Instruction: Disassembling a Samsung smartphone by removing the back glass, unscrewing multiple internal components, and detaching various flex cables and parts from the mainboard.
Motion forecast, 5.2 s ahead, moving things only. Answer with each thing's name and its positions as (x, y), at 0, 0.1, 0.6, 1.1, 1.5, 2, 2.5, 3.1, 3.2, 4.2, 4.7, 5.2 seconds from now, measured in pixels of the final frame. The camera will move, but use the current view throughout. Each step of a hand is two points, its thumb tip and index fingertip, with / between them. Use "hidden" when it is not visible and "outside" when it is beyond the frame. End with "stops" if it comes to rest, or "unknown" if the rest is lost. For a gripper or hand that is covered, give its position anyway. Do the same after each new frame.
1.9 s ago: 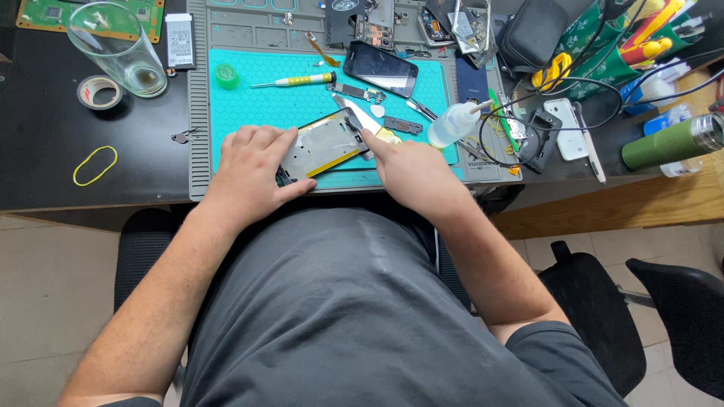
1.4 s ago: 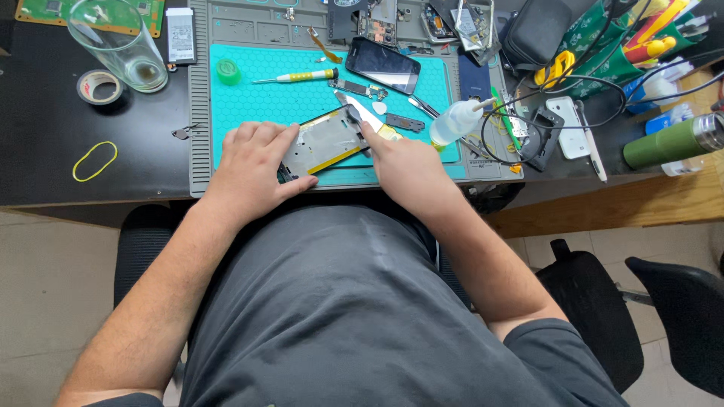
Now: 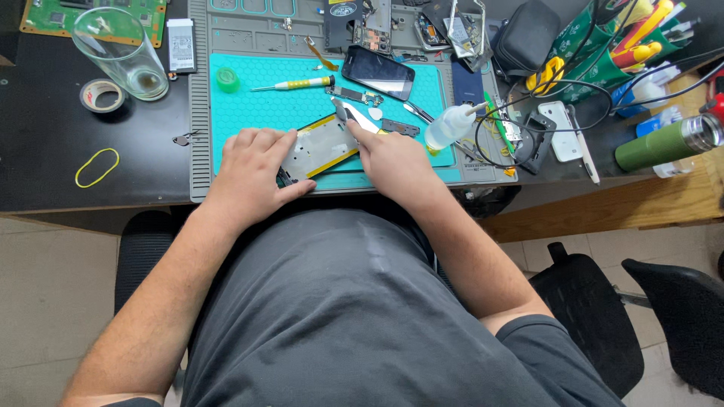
black and gray toothbrush: (364, 146) (366, 149) (377, 157) (395, 173) (394, 175) (388, 179) (394, 174) (394, 176) (396, 176) (400, 176) (401, 178) (394, 171)
right hand: (363, 145)/(351, 124) (367, 150)/(354, 129) (375, 156)/(360, 136) (392, 166)/(374, 145) (394, 174)/(377, 155) (388, 182)/(368, 156) (395, 179)/(376, 153) (397, 183)/(378, 159) (401, 181)/(381, 157) (396, 180)/(377, 158) (399, 181)/(382, 159) (394, 178)/(377, 153)

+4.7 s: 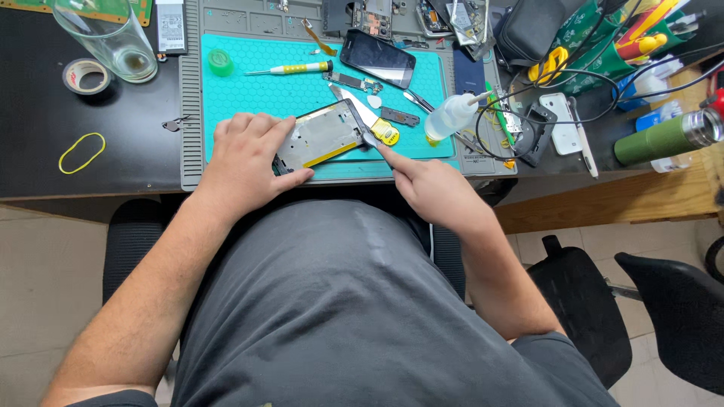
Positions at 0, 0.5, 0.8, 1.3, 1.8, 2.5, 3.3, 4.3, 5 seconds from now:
phone frame with yellow tape strips: (319, 137) (320, 136) (318, 137) (319, 135) (317, 136) (318, 136) (325, 148) stops
black and gray toothbrush: (400, 168) (393, 161) (398, 168) (396, 164) (401, 161) (366, 166) (347, 163) (329, 170) (331, 174)
left hand: (306, 174)/(290, 123) (306, 174)/(290, 124) (306, 174)/(290, 123) (307, 174)/(290, 122) (306, 175)/(290, 122) (309, 186)/(292, 115) (291, 186)/(299, 121) stops
right hand: (398, 171)/(380, 148) (393, 168)/(376, 142) (397, 173)/(379, 150) (391, 172)/(370, 147) (402, 165)/(382, 141) (370, 169)/(346, 149) (357, 163)/(357, 158) (342, 172)/(345, 172) (342, 174)/(346, 174)

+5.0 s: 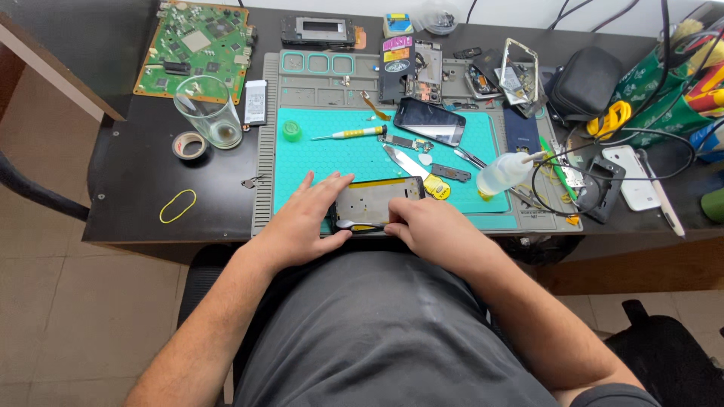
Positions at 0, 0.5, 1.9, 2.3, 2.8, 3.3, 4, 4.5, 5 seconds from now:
black and gray toothbrush: (382, 227) (389, 205) (419, 176) stops
black and silver tweezers: (471, 158) (471, 158) hidden hidden (380, 202) (370, 207) (369, 210) (368, 193) (368, 193)
left hand: (346, 235)/(352, 178) (346, 233)/(351, 176) (348, 239)/(348, 179) (348, 239)/(348, 178) (346, 239)/(341, 167) stops
right hand: (393, 227)/(396, 226) (400, 209)/(401, 201) (437, 121)/(424, 97) (392, 142)/(386, 136) (355, 206)/(356, 199) (355, 210)/(356, 208) (356, 214)/(357, 211) (358, 195)/(360, 194) (355, 193)/(359, 191)

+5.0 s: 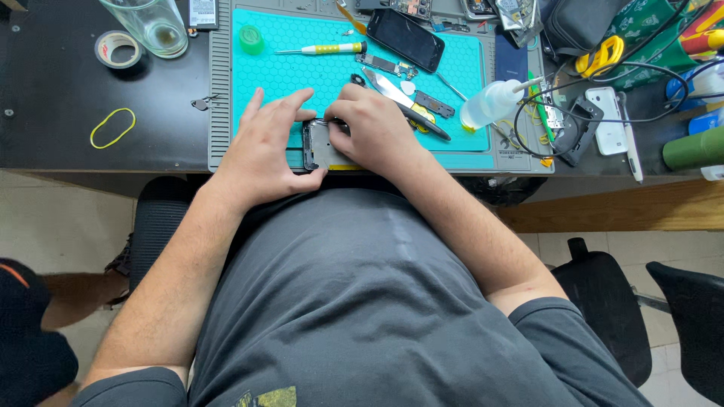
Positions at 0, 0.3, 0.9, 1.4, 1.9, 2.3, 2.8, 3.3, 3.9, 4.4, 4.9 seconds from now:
black and silver tweezers: (344, 124) (343, 125) (343, 126) (343, 127) (341, 129) (341, 130) (342, 139) (340, 145) stops
right hand: (329, 124)/(334, 122) (327, 125)/(334, 124) (328, 123)/(334, 123) (328, 125)/(333, 124) (324, 128)/(331, 126) (324, 129)/(329, 127) (324, 138)/(330, 135) (326, 145)/(331, 143) stops

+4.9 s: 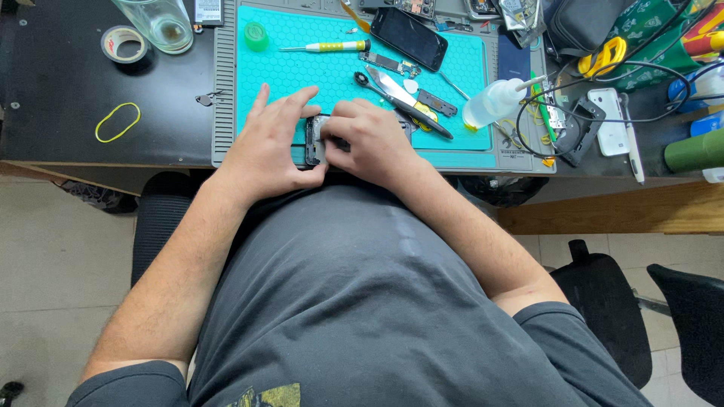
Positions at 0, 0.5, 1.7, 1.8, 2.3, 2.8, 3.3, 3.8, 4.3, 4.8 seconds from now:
right hand: (326, 140)/(335, 139) (325, 140)/(334, 140) (337, 150)/(333, 145) (335, 149)/(332, 144) (332, 148)/(332, 143) (335, 140)/(337, 138) (334, 146)/(339, 143) (334, 149)/(339, 145) (334, 143)/(342, 138) (340, 144)/(342, 143)

